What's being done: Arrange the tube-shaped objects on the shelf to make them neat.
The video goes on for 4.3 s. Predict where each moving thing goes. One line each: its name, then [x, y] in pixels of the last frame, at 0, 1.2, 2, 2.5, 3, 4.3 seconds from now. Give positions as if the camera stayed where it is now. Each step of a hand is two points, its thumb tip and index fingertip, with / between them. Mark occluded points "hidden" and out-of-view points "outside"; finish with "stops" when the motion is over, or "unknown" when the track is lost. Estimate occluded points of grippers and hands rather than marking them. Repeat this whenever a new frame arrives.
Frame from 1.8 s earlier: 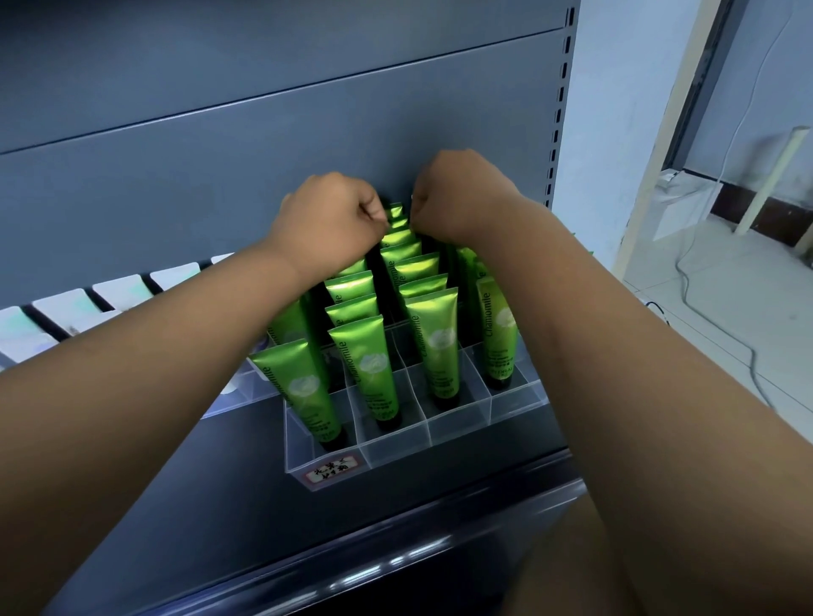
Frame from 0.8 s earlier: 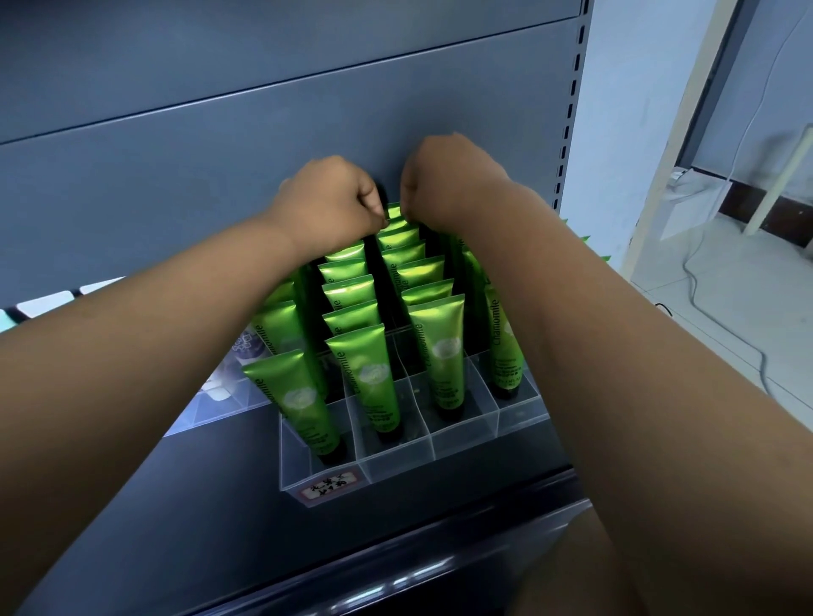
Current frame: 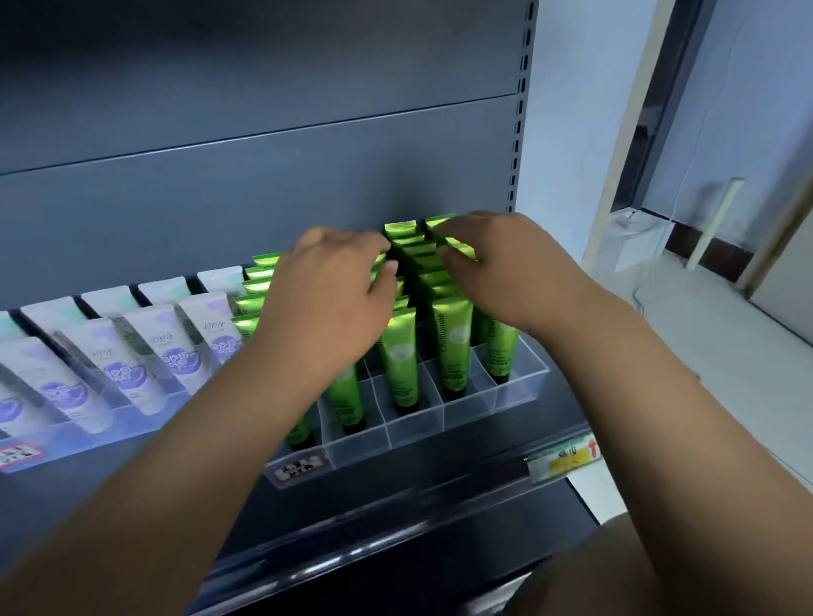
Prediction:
left hand: [390, 261]/[384, 252] [432, 292]/[439, 293] [426, 281]/[433, 290] [424, 277]/[429, 284] [412, 267]/[421, 276] [408, 254]/[411, 262]
right hand: [447, 245]/[444, 236] [476, 279]/[467, 286] [477, 267]/[480, 277] [474, 265]/[471, 274] [467, 252]/[467, 257] [454, 235]/[450, 244]

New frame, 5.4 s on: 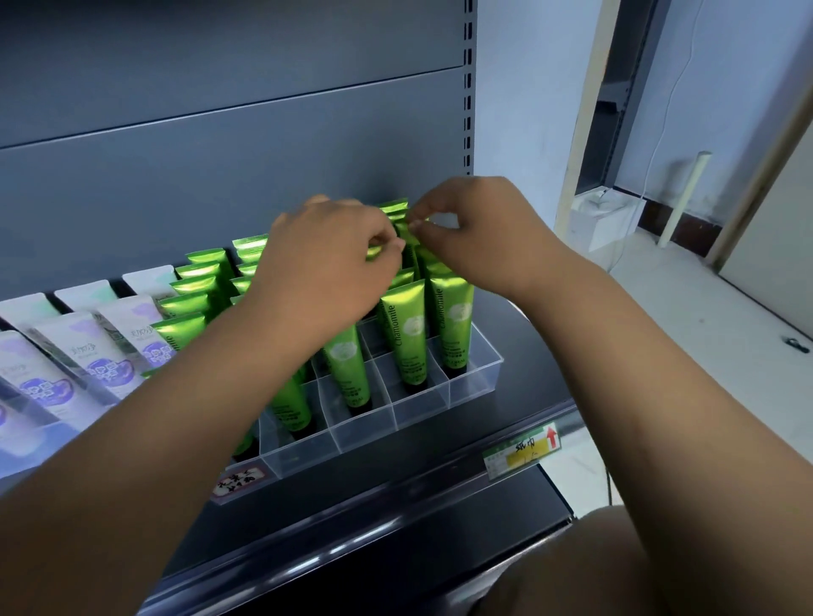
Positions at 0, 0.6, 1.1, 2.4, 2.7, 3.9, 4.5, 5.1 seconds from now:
left hand: [401, 234]/[395, 243] [427, 269]/[425, 277] [433, 265]/[434, 278] [405, 209]/[409, 212] [403, 227]/[404, 227] [409, 231]/[409, 233] [407, 225]/[404, 233] [376, 211]/[368, 224]
right hand: [419, 220]/[410, 220] [473, 269]/[462, 271] [480, 262]/[465, 264] [455, 208]/[454, 214] [439, 222]/[437, 228] [437, 220]/[439, 232] [435, 217]/[437, 232] [418, 198]/[419, 213]

